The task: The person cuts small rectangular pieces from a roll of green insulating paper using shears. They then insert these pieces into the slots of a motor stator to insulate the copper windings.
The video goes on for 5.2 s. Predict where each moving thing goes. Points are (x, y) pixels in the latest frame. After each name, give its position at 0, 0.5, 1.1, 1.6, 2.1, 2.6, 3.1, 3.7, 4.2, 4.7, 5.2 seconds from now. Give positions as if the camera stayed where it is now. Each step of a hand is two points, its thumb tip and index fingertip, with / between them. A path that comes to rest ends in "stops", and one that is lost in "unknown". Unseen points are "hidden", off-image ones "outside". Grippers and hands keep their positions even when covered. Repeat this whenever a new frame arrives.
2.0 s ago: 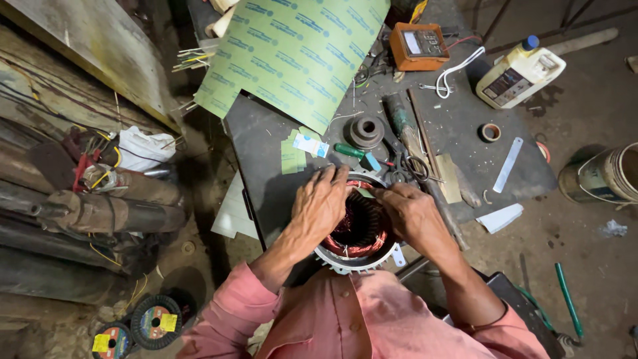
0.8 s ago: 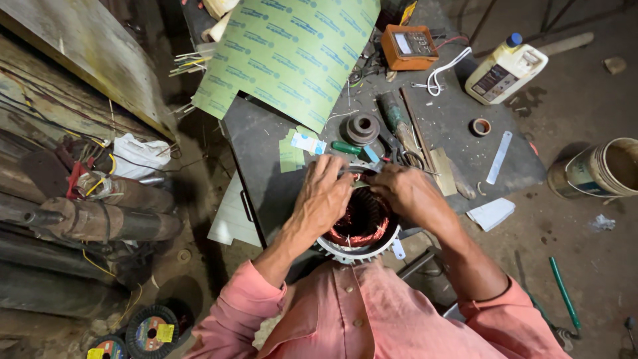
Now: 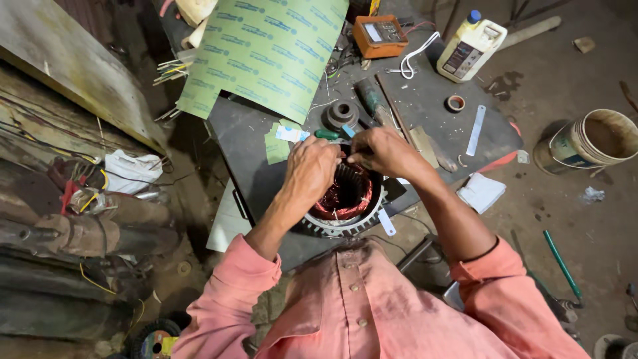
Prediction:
motor stator with copper windings: (342, 193) (339, 194) (337, 194) (335, 193) (339, 192) (350, 190) (357, 189) (359, 190) (353, 190) (347, 187) (343, 192)
left hand: (338, 157)/(338, 153) (328, 153)/(330, 158) (327, 159)/(328, 161) (333, 161)/(324, 152) (343, 160)/(334, 151) (361, 156)/(358, 145) (370, 155)/(366, 145) (372, 156)/(368, 145) (366, 158)/(363, 147) (356, 148)/(356, 143) (358, 157)/(356, 148)
right hand: (351, 162)/(356, 152) (352, 161)/(353, 154) (349, 165)/(349, 157) (347, 163)/(350, 154) (355, 161)/(357, 154) (373, 160)/(370, 157) (384, 166)/(385, 161) (381, 164)/(386, 163) (371, 160)/(373, 152) (368, 153)/(370, 147) (369, 165)/(369, 156)

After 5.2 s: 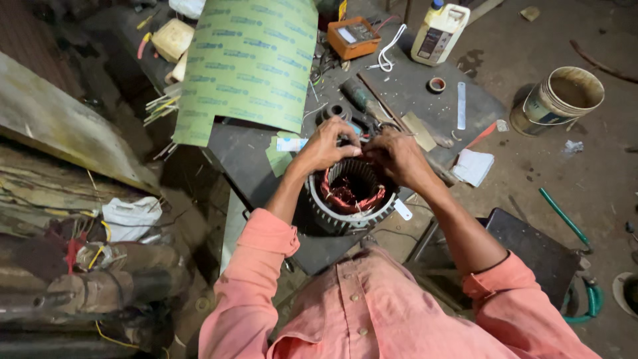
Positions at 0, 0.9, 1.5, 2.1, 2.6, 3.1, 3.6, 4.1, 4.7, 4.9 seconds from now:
small green insulating paper piece: hidden hidden hidden hidden hidden hidden hidden (282, 162) (264, 172) (312, 180)
left hand: (359, 153)/(355, 145) (355, 160)/(351, 152) (322, 145)/(325, 129) (318, 150)/(323, 147) (316, 158)/(317, 152) (305, 184)/(298, 175) (292, 197)/(289, 189) (294, 176)/(272, 140) (291, 191)/(255, 155) (328, 228)/(306, 164)
right hand: (371, 157)/(370, 149) (363, 162)/(366, 155) (337, 140)/(342, 119) (359, 162)/(362, 132) (372, 181)/(373, 154) (367, 154)/(354, 138) (364, 154)/(361, 139) (383, 143)/(372, 137) (390, 139)/(379, 134) (365, 164)/(362, 142)

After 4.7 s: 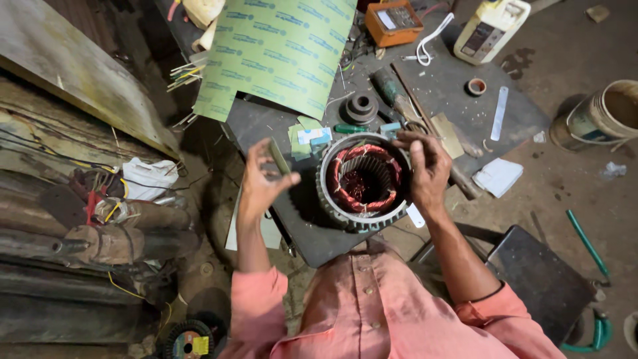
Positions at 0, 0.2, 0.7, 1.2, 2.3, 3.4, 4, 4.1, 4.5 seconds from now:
motor stator with copper windings: (365, 182) (366, 182) (365, 185) (359, 191) (360, 194) (365, 183) (362, 186) stops
green-handled screwdriver: (357, 130) (357, 130) (357, 130) (357, 130) (357, 130) (357, 130) (357, 130) (357, 130) (356, 101)
small green insulating paper piece: (279, 157) (326, 174) (396, 148) (378, 192) (386, 204) (377, 181) (326, 122) (330, 115) (341, 121)
left hand: (304, 180)/(272, 137) (335, 226)/(322, 156) (362, 148)/(348, 118) (362, 164)/(346, 135) (361, 161)/(333, 143) (358, 166)/(358, 154) (335, 162)/(320, 136) (351, 161)/(326, 124) (362, 168)/(337, 130)
right hand: (415, 142)/(404, 134) (384, 165)/(384, 142) (411, 151)/(413, 148) (394, 194)/(397, 189) (398, 204)/(399, 198) (390, 185)/(392, 182) (379, 147)/(368, 128) (372, 147)/(361, 130) (371, 121)/(368, 110)

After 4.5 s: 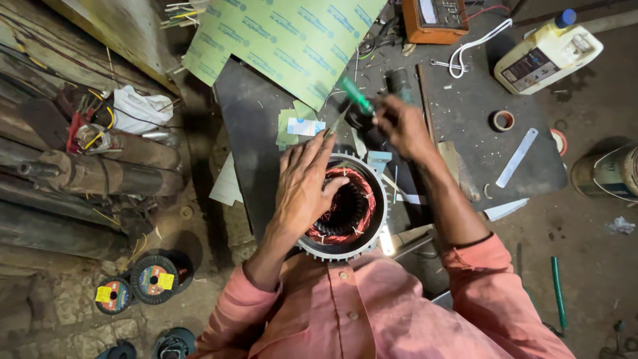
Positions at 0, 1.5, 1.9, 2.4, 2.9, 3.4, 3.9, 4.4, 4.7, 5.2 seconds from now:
green-handled screwdriver: (363, 102) (489, 155) (495, 151) (484, 134) (445, 145) (412, 161) (507, 128) (398, 110) (393, 114) (393, 114)
small green insulating paper piece: (336, 124) (346, 129) (344, 129) (345, 129) (350, 127) (347, 127) (340, 119) (351, 154) (370, 159) (359, 166)
left hand: (345, 181)/(329, 133) (350, 170)/(339, 136) (352, 166)/(340, 132) (352, 163)/(343, 129) (351, 165)/(346, 130) (345, 163)/(342, 132) (342, 152)/(330, 121) (333, 153)/(333, 140) (362, 160)/(362, 132) (344, 165)/(337, 140)
right hand: (377, 123)/(378, 110) (512, 156)/(474, 155) (546, 129)/(498, 139) (528, 107)/(486, 121) (459, 134)/(436, 139) (405, 163)/(394, 162) (534, 123)/(497, 125) (399, 100)/(410, 83) (379, 170)/(385, 162) (378, 183)/(379, 176)

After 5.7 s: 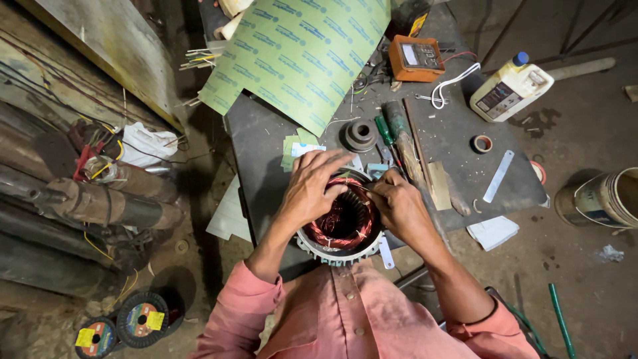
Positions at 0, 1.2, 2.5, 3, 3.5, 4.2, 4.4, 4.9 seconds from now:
left hand: (344, 185)/(348, 160) (333, 181)/(337, 155) (346, 180)/(346, 182) (343, 177)/(343, 176) (335, 176)/(335, 181) (340, 171)/(338, 175) (345, 165)/(341, 170) (356, 176)/(352, 167)
right hand: (371, 196)/(370, 190) (368, 195)/(363, 185) (364, 188)/(367, 179) (363, 189)/(372, 182) (363, 186)/(373, 185) (357, 183)/(366, 172) (354, 179)/(365, 165) (375, 192)/(376, 182)

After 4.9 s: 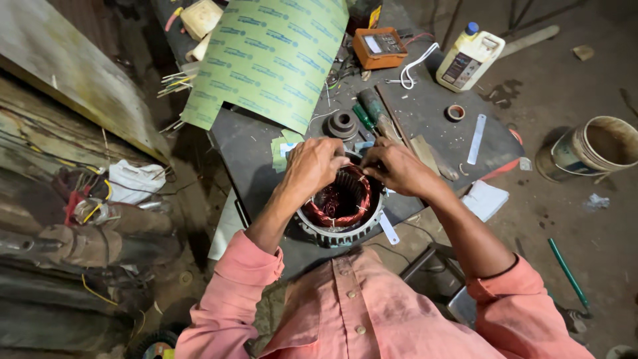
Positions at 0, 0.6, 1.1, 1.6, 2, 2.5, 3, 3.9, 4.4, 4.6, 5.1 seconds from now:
motor stator with copper windings: (339, 198) (343, 202) (349, 203) (347, 201) (345, 202) (346, 201) (346, 197) (343, 201) (357, 203) (358, 205) (361, 208)
left hand: (345, 162)/(340, 155) (350, 170)/(350, 162) (358, 169)/(357, 162) (359, 161)/(362, 156) (359, 167)/(357, 158) (361, 167)/(359, 157) (355, 172)/(364, 150) (353, 177)/(365, 148) (362, 169)/(368, 161) stops
right hand: (367, 174)/(365, 165) (375, 174)/(373, 166) (380, 176)/(381, 171) (379, 165)/(375, 156) (366, 168)/(370, 163) (372, 169)/(372, 167) (384, 162)/(382, 155) (380, 177)/(375, 164) (388, 177)/(386, 167) (388, 181)/(391, 170) (384, 179)/(388, 174)

